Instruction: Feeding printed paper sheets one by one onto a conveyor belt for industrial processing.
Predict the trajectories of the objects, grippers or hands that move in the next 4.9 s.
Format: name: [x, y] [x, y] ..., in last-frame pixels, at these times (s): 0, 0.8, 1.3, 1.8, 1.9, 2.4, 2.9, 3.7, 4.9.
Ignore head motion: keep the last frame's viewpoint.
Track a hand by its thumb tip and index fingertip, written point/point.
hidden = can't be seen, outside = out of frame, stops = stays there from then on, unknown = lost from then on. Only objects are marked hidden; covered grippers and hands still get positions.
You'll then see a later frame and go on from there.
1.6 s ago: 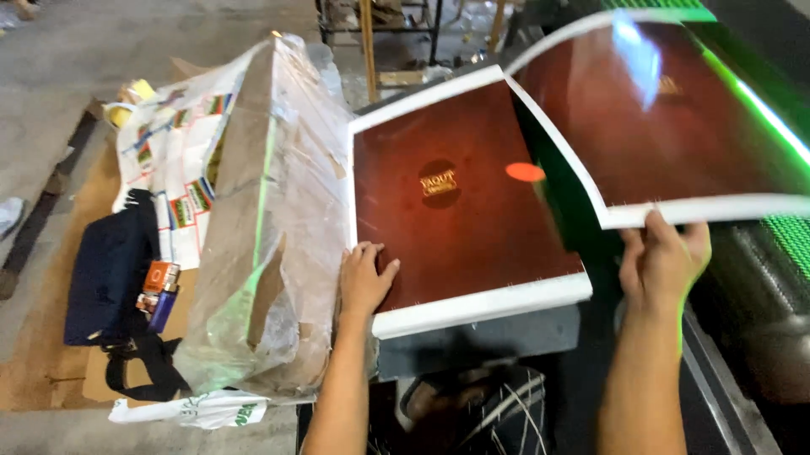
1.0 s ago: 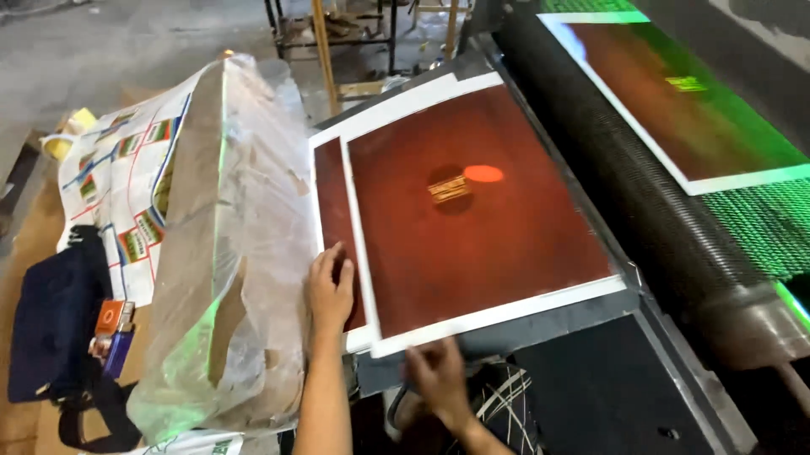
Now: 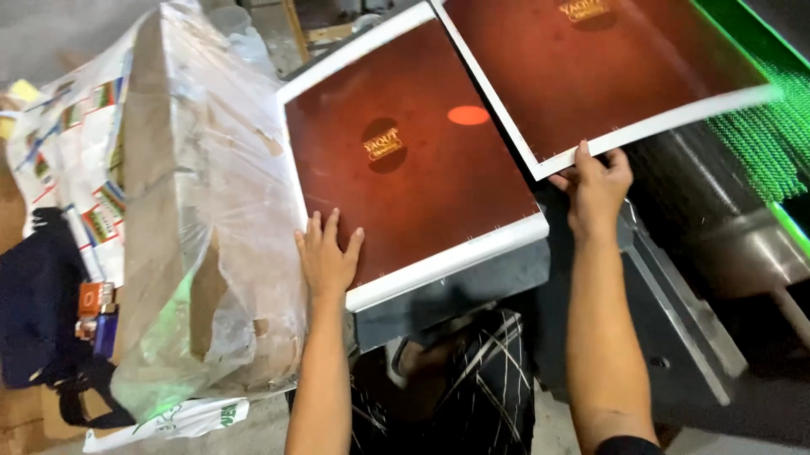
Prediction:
dark red printed sheet: [595, 44] [403, 161] [396, 158] [396, 158] [396, 158] [396, 158] [396, 158] hidden hidden
dark red printed sheet: hidden [722, 21] [722, 21] [722, 21] [722, 21] [555, 56] [411, 150] [398, 157] hidden
dark red printed sheet: hidden hidden hidden hidden hidden hidden outside outside [400, 177]
left hand: [360, 232]/[334, 211] [345, 234]/[325, 213] [362, 248]/[342, 226] [365, 305]/[362, 278] [365, 305]/[361, 278] [364, 307]/[357, 282] [375, 314]/[349, 270] [366, 302]/[355, 284] [336, 263]/[317, 237]
right hand: [583, 148]/[592, 141] [386, 326]/[398, 306] [530, 245]/[556, 219] [532, 237]/[544, 218] [563, 218]/[560, 208] [529, 200]/[544, 176] [390, 319]/[392, 302] [585, 231]/[592, 225] [362, 332]/[368, 328]

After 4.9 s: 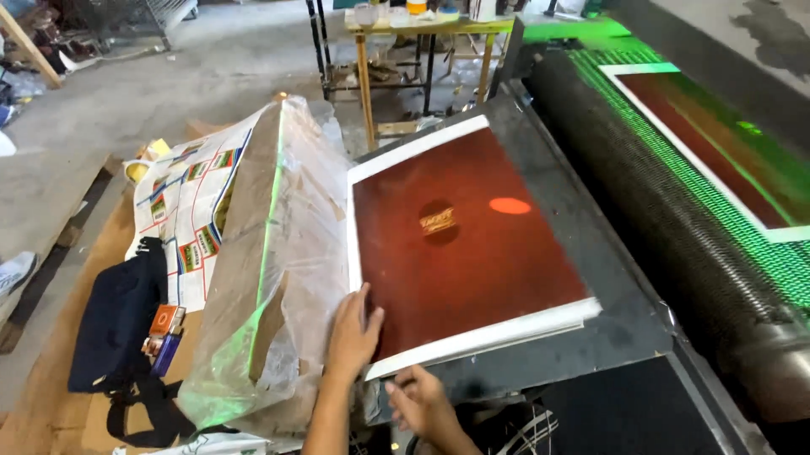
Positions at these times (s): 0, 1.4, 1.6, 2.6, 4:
dark red printed sheet: [456, 238] [432, 219] [432, 219] hidden hidden
dark red printed sheet: [728, 139] [623, 139] [577, 162] [379, 226] [379, 226]
dark red printed sheet: hidden [726, 103] [726, 103] hidden [490, 219]
left hand: [380, 311]/[367, 286] [423, 353]/[414, 323] [420, 351]/[410, 321] [396, 348]/[397, 330] [410, 366]/[400, 325]
right hand: [393, 385]/[398, 382] [606, 246]/[612, 254] [541, 284]/[547, 285] [553, 332]/[561, 313] [425, 355]/[432, 348]

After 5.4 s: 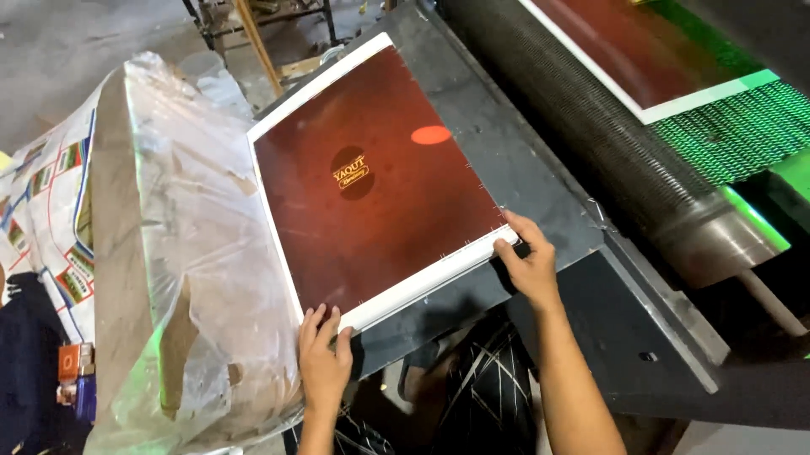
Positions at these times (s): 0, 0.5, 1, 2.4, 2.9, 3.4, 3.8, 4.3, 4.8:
dark red printed sheet: [645, 44] [645, 44] [506, 66] [364, 184] stops
right hand: [500, 236]/[508, 214] [575, 175]/[561, 166] [524, 176]/[515, 172] [534, 252]/[540, 244] [487, 237]/[504, 216] [494, 237]/[506, 217] [505, 236]/[508, 221] [533, 215]/[525, 211] [535, 198]/[531, 188]

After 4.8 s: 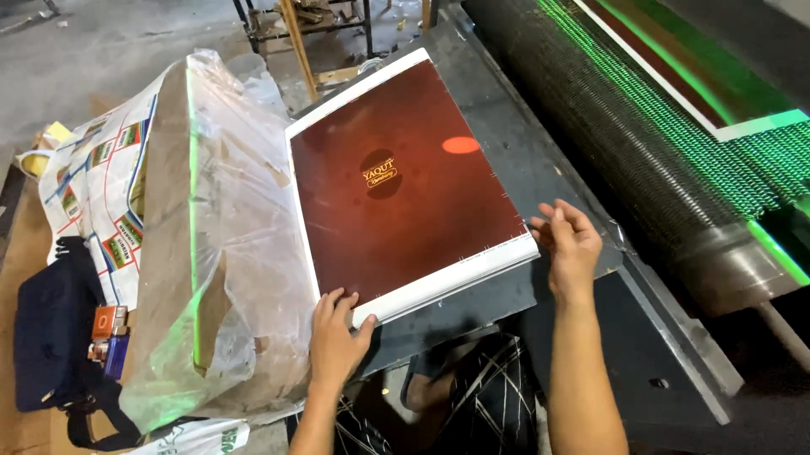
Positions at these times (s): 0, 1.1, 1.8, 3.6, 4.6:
dark red printed sheet: [702, 63] [604, 67] [439, 163] [392, 175] [392, 175]
left hand: [369, 314]/[352, 293] [361, 278]/[347, 261] [352, 279]/[332, 254] [386, 310]/[372, 289] [376, 307]/[360, 284]
right hand: [560, 211]/[557, 202] [596, 162]/[585, 162] [380, 296]/[383, 303] [431, 166]/[420, 162] [568, 186]/[606, 179]

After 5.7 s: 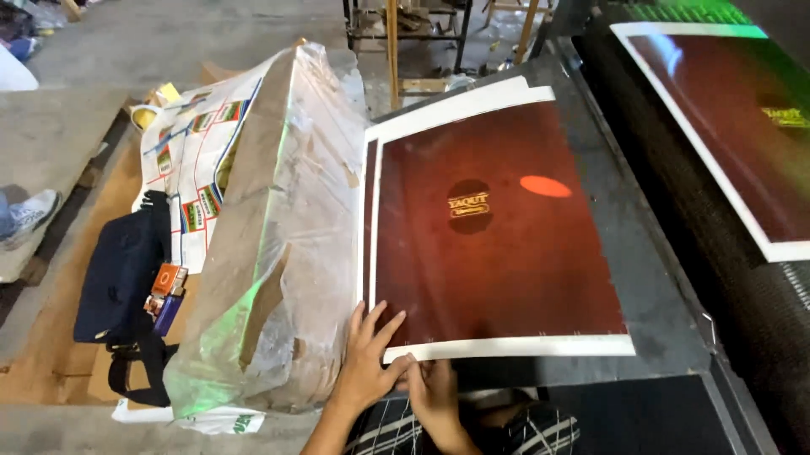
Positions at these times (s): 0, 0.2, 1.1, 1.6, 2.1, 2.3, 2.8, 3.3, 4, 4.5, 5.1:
dark red printed sheet: [483, 221] [460, 210] [460, 210] [460, 210] hidden hidden hidden hidden hidden hidden hidden
dark red printed sheet: [753, 126] [753, 126] [527, 189] [453, 209] [460, 215] [460, 215] [460, 215] [460, 215] hidden hidden hidden
dark red printed sheet: hidden hidden hidden hidden hidden [713, 122] [713, 122] [682, 138] [460, 216] stops
left hand: [411, 357]/[397, 310] [410, 351]/[391, 310] [411, 342]/[396, 313] [398, 348]/[387, 305] [408, 348]/[400, 320] [402, 345]/[391, 308] stops
right hand: [414, 356]/[414, 348] [423, 378]/[425, 382] [505, 203]/[510, 203] unknown

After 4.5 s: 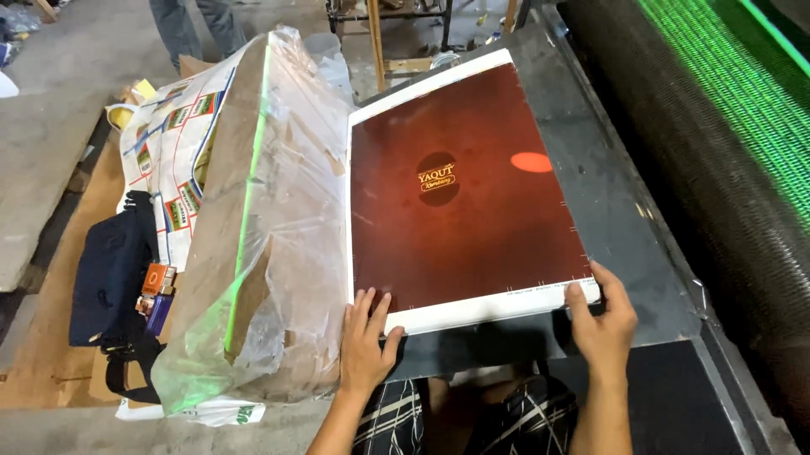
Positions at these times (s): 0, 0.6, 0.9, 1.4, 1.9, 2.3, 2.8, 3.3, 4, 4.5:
dark red printed sheet: hidden [733, 60] [733, 60] [733, 60] [699, 87] [624, 110] [470, 191] [453, 193] stops
dark red printed sheet: hidden hidden hidden hidden hidden hidden hidden [673, 14] [673, 14] [678, 103]
left hand: [399, 325]/[389, 296] [399, 324]/[392, 297] [401, 323]/[391, 297] [400, 327]/[392, 299] [401, 326]/[393, 299] [400, 326]/[391, 299] [399, 352]/[390, 313] [397, 331]/[393, 311] [394, 324]/[392, 309] [393, 326]/[391, 310]
right hand: [571, 281]/[592, 262] [584, 290]/[593, 266] [601, 280]/[597, 267] [668, 258]/[658, 239] [651, 213]/[648, 196] [559, 233]/[545, 244] [423, 325]/[416, 335] [562, 310]/[576, 306] [581, 290]/[601, 270] [652, 219]/[658, 210]

